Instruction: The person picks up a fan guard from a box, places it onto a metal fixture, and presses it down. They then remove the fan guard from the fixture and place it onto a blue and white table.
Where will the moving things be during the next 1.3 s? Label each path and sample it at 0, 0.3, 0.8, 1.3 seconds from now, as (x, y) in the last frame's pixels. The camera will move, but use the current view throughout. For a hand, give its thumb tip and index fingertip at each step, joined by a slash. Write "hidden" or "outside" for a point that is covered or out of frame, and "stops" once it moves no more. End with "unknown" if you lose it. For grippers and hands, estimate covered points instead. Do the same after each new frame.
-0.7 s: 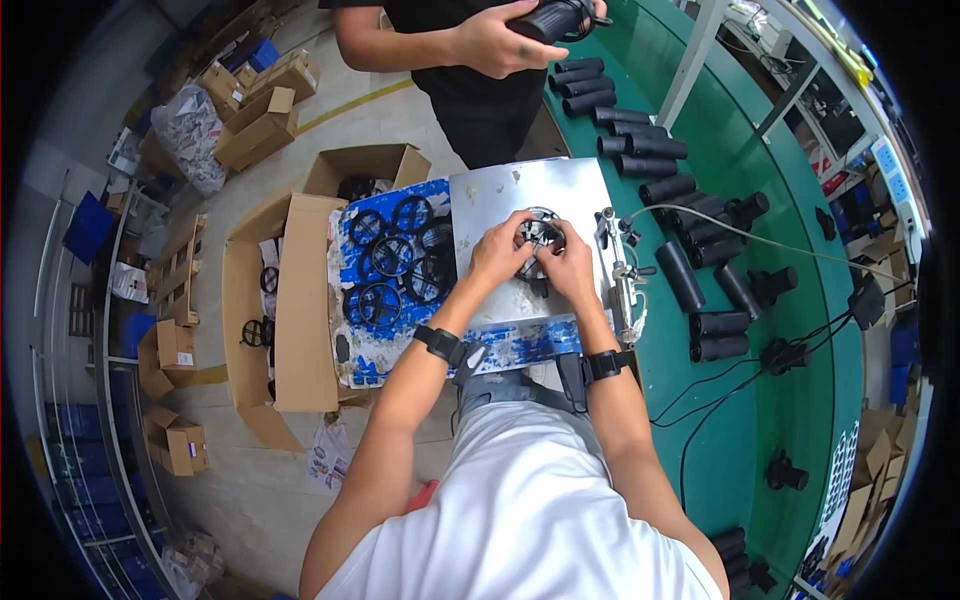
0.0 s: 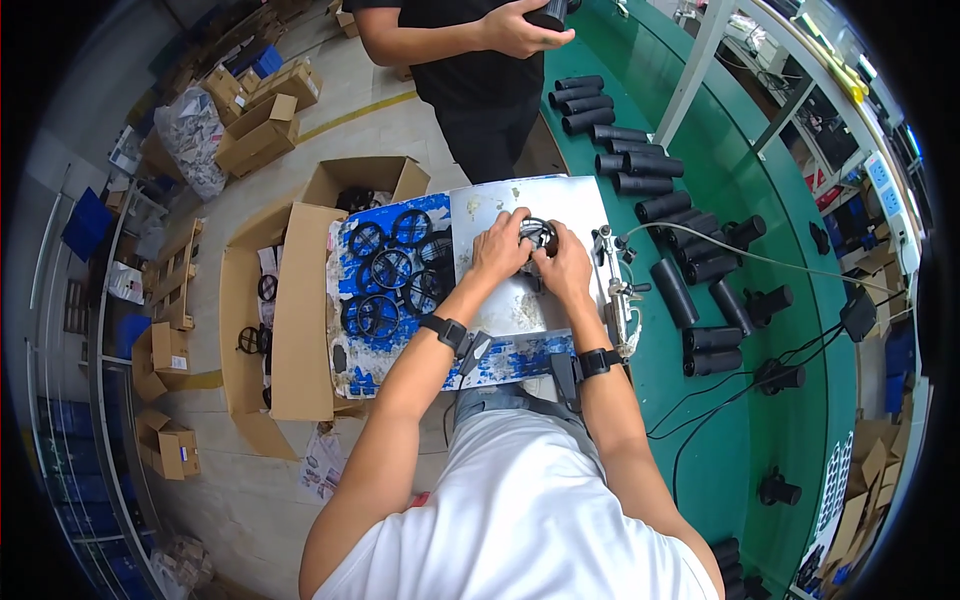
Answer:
black round fan guard: (537, 237) (535, 232) (523, 285) (518, 331)
left hand: (527, 244)/(527, 218) (525, 233)/(529, 212) (519, 291)/(523, 262) (508, 329)/(508, 303)
right hand: (541, 252)/(551, 227) (545, 241)/(556, 217) (534, 292)/(535, 261) (650, 275)/(646, 286)

